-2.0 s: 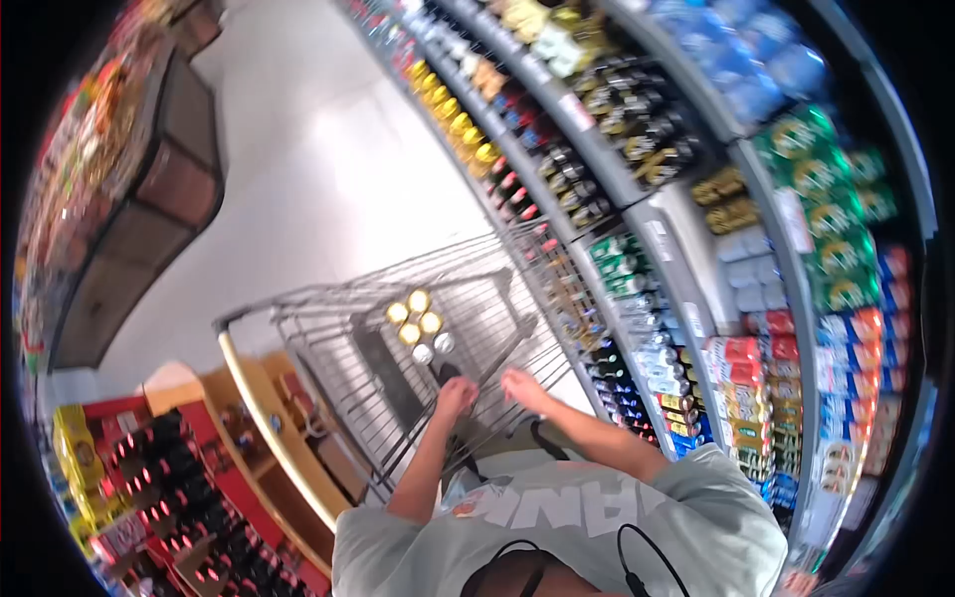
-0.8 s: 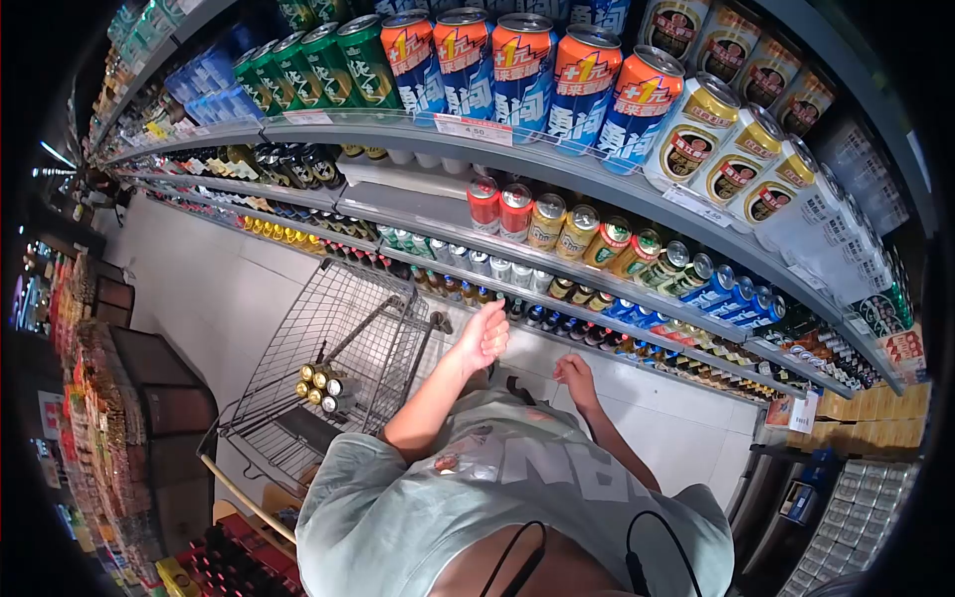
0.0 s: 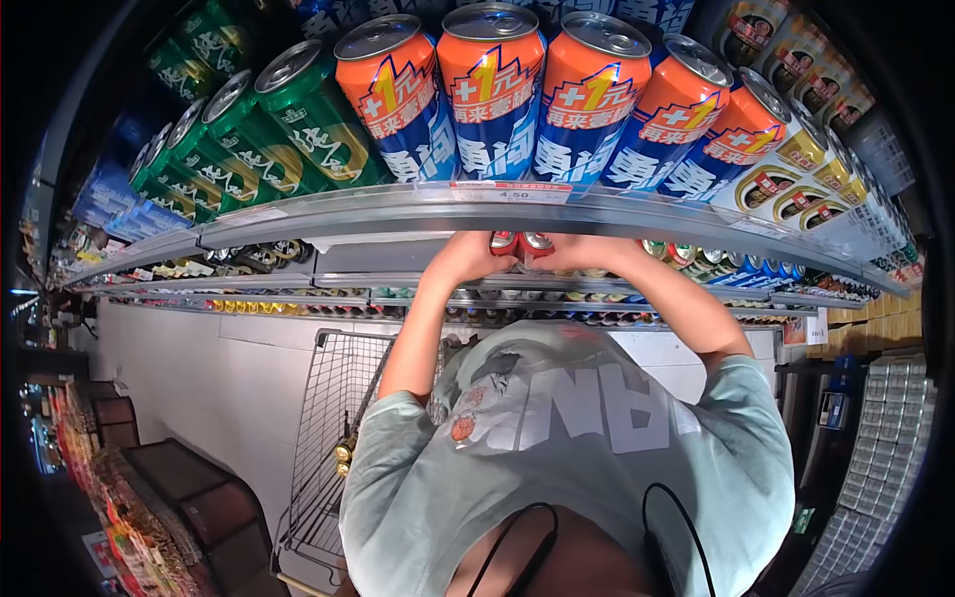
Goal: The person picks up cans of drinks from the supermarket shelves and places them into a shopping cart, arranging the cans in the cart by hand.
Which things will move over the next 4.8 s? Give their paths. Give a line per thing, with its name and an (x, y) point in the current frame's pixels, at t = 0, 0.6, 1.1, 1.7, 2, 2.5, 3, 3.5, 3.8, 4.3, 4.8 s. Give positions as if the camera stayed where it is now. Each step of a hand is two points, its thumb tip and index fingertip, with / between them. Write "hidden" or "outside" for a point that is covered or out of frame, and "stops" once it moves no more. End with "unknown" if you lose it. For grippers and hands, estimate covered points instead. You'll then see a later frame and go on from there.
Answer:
red beer can: (503, 243) (506, 245) (504, 244) (503, 243) (503, 242) (456, 256) (404, 451) (400, 533) (389, 511) (400, 484) (397, 479)
red beer can: (536, 245) (534, 247) (535, 246) (535, 246) (533, 245) (520, 236) (486, 371) (437, 464) (395, 474) (400, 460) (408, 457)
left hand: (514, 264)/(509, 219) (508, 263)/(508, 218) (506, 260)/(507, 219) (508, 263)/(509, 213) (508, 264)/(507, 216) (477, 272)/(448, 234) (429, 459)/(386, 447) (418, 536)/(384, 532) (402, 517)/(372, 511) (405, 484)/(387, 482) (402, 476)/(389, 483)
right hand: (537, 259)/(536, 224) (530, 263)/(525, 228) (533, 261)/(527, 226) (545, 268)/(530, 227) (545, 272)/(516, 220) (528, 272)/(509, 219) (515, 410)/(473, 379) (457, 495)/(416, 479) (400, 503)/(365, 489) (396, 478)/(376, 467) (399, 473)/(387, 455)

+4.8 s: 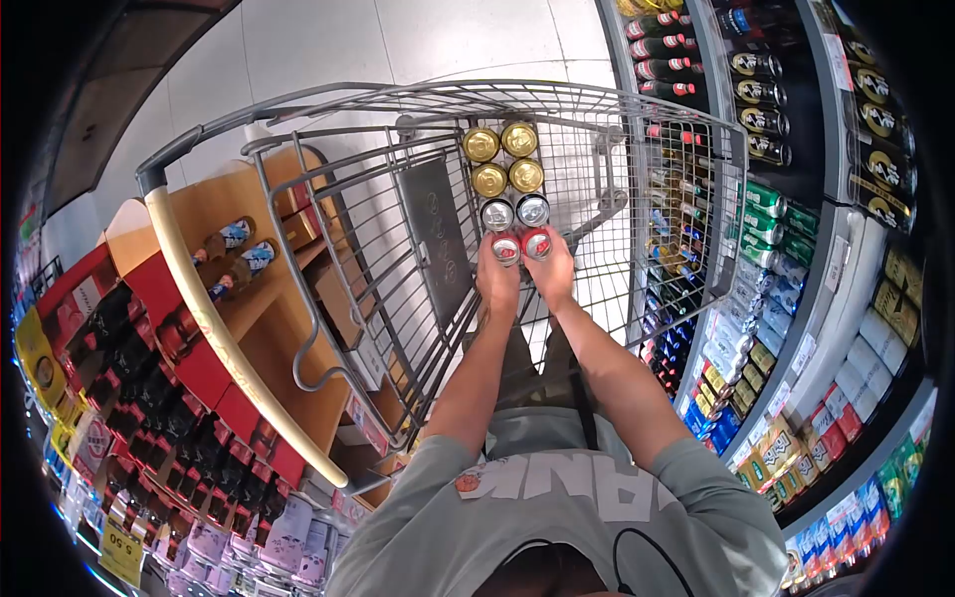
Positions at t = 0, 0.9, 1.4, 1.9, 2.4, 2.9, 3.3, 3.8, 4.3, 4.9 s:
left hand: (513, 255)/(488, 234) (521, 257)/(485, 233) (519, 254)/(487, 230) (520, 255)/(484, 230) (514, 270)/(479, 242) (523, 333)/(512, 332) (632, 413)/(632, 387) (611, 553)/(604, 541) (685, 546)/(681, 530) (778, 488)/(799, 484)
right hand: (523, 254)/(546, 225) (525, 256)/(549, 223) (526, 256)/(547, 226) (524, 257)/(549, 225) (532, 257)/(561, 226) (626, 333)/(633, 315) (663, 460)/(656, 462) (650, 498)/(646, 496) (731, 498)/(727, 494) (773, 487)/(789, 476)

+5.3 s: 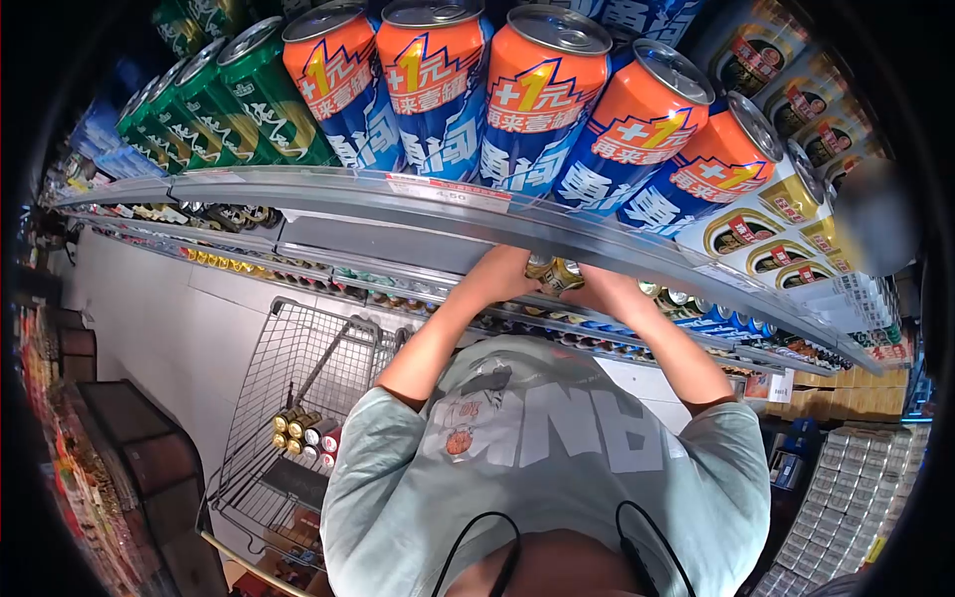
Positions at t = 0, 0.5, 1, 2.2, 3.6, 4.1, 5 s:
pale gold can with silver lid: (539, 267) (528, 256) (444, 330) (348, 471) stops
pale gold can with silver lid: (563, 276) (560, 273) (538, 317) (333, 443) (346, 451) stops
left hand: (539, 287)/(543, 238) (536, 284)/(536, 241) (455, 370)/(410, 328) (346, 485)/(324, 468) (343, 471)/(332, 464) (348, 472)/(329, 468) (338, 468)/(340, 471)
right hand: (570, 294)/(568, 237) (567, 299)/(562, 249) (554, 349)/(550, 287) (334, 450)/(317, 435) (351, 461)/(341, 439) (353, 463)/(340, 436) (344, 454)/(346, 440)

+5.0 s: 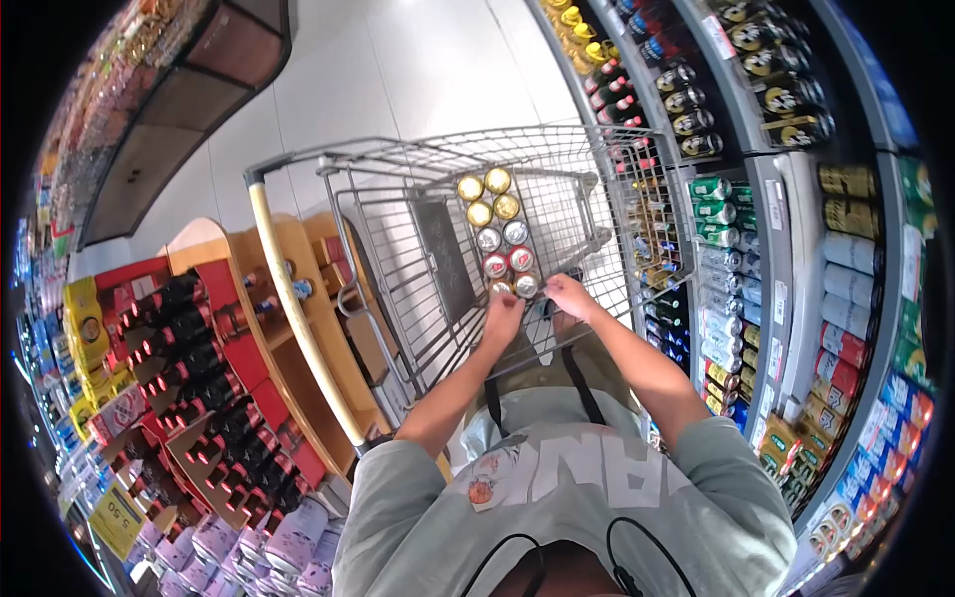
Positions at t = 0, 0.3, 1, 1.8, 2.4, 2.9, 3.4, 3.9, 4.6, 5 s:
gold can with red rim and green tab: hidden hidden (785, 443) (785, 443) (784, 445) (776, 441) (777, 442) (779, 439) (700, 446) (637, 450)
gold can with red rim and green tab: hidden hidden (779, 458) (779, 458) (778, 455) (770, 446) (770, 447) (775, 449) (725, 479) (662, 483)
left hand: (524, 301)/(513, 299) (611, 326)/(632, 331) (658, 488)/(660, 483) (726, 496)/(729, 491) (783, 464)/(797, 460) (779, 451)/(789, 447) (780, 450)/(795, 449) (775, 451)/(794, 450) (694, 471)/(717, 459) (634, 471)/(653, 460)
right hand: (543, 296)/(551, 283) (611, 306)/(583, 304) (680, 486)/(680, 480) (745, 501)/(742, 501) (776, 475)/(792, 457) (768, 466)/(781, 450) (770, 466)/(780, 454) (772, 473)/(784, 457) (721, 503)/(742, 492) (663, 506)/(682, 491)

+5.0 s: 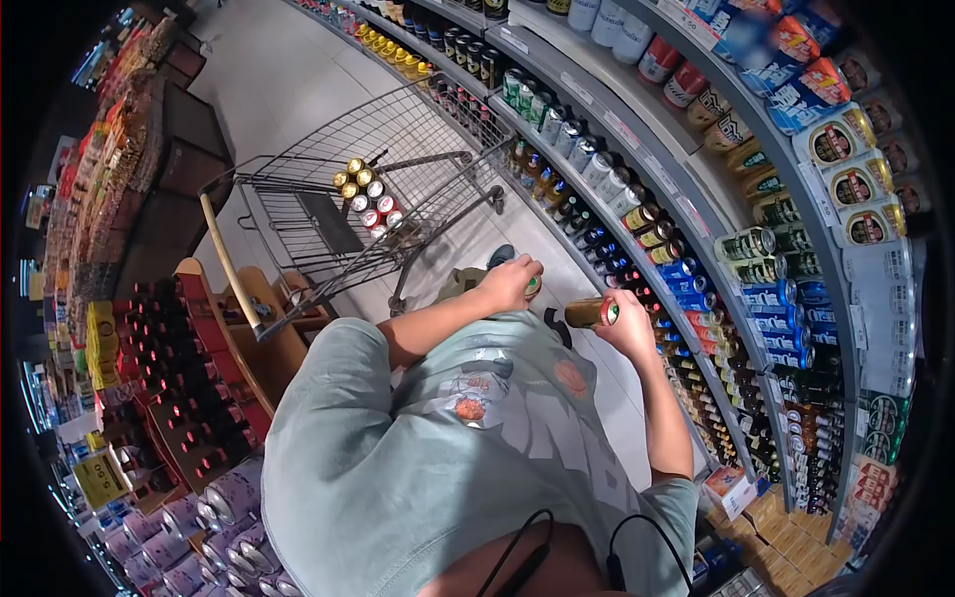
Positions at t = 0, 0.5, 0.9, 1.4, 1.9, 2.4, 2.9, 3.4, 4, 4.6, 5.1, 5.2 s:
gold can with red rim and green tab: (530, 285) (457, 259) (398, 188) (400, 164) (400, 181) (398, 182) (400, 184) (403, 187) (396, 184) stops
gold can with red rim and green tab: (591, 312) (500, 230) (402, 153) (396, 133) (400, 150) stops
left hand: (527, 298)/(538, 273) (444, 271)/(441, 235) (368, 179)/(361, 154) (379, 146)/(375, 127) (379, 156)/(377, 143) (375, 156)/(373, 143) (373, 156)/(372, 142) (376, 156)/(372, 143) (387, 163)/(380, 149) (396, 219)/(388, 222) (392, 233)/(392, 234) (392, 235)/(392, 236)
right hand: (598, 329)/(607, 295) (507, 239)/(495, 203) (404, 151)/(386, 129) (392, 129)/(386, 116) (394, 148)/(383, 135) (390, 149)/(384, 132) (388, 153)/(385, 133) (388, 156)/(390, 133) (388, 154)/(392, 130) (419, 196)/(421, 193) (422, 210)/(423, 209) (422, 212)/(424, 212)

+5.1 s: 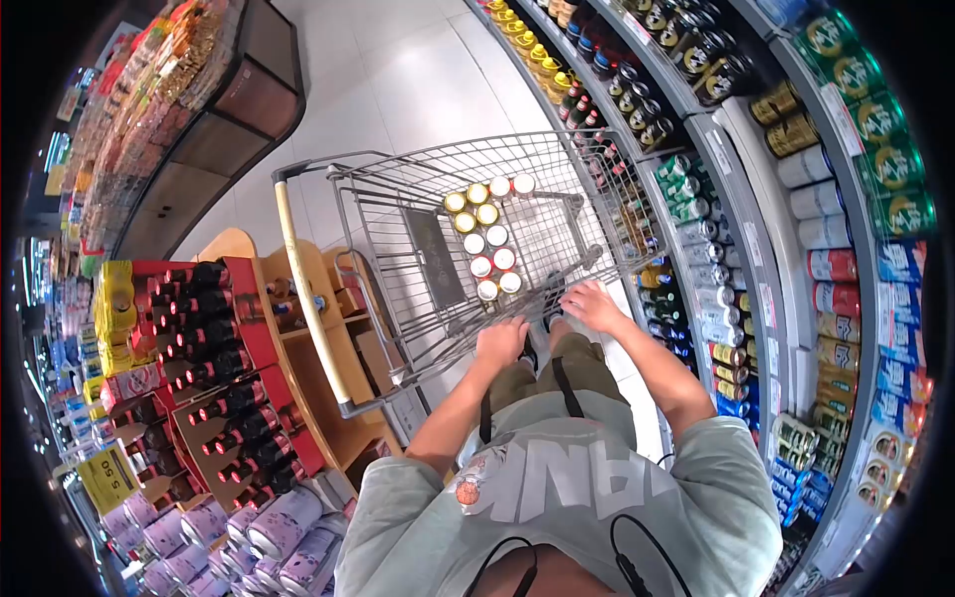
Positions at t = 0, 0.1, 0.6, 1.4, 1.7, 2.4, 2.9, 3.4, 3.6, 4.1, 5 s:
gold can with red rim and green tab: (500, 187) (500, 187) (500, 187) (500, 187) (500, 187) (500, 187) (500, 187) (500, 187) (500, 187) (553, 272) (553, 275)
gold can with red rim and green tab: (524, 184) (524, 184) (524, 184) (524, 184) (524, 184) (562, 286) (567, 278) (573, 256) stops
wire shopping cart: (470, 254) (467, 257) (476, 276) (512, 309) (527, 325) (510, 333) stops
dark can with silver lid: (473, 243) (473, 243) (473, 243) (473, 243) (473, 243) (500, 315) (516, 314) stops
can with gold lid: (455, 201) (455, 201) (455, 201) (455, 201) (455, 201) (455, 201) (455, 201) (455, 201) (485, 280) (498, 275) (499, 275)
can with gold lid: (464, 222) (464, 222) (464, 222) (464, 222) (464, 222) (464, 222) (464, 222) (505, 296) stops
left hand: (528, 326)/(522, 320) (527, 329)/(521, 321) (533, 359)/(528, 349) (548, 397)/(542, 389) (557, 408)/(550, 401) (508, 314)/(492, 299) (517, 312)/(495, 298) (505, 289)/(479, 281) (511, 290)/(477, 275) (512, 289)/(489, 268) (510, 289)/(489, 270)
right hand: (565, 308)/(563, 303) (564, 312)/(563, 307) (570, 340)/(569, 333) (600, 392)/(597, 372) (607, 394)/(605, 377) (549, 306)/(574, 300) (560, 304)/(574, 295) (566, 249)/(584, 249) (561, 252)/(581, 248) (560, 256)/(578, 238) (557, 277)/(546, 248)

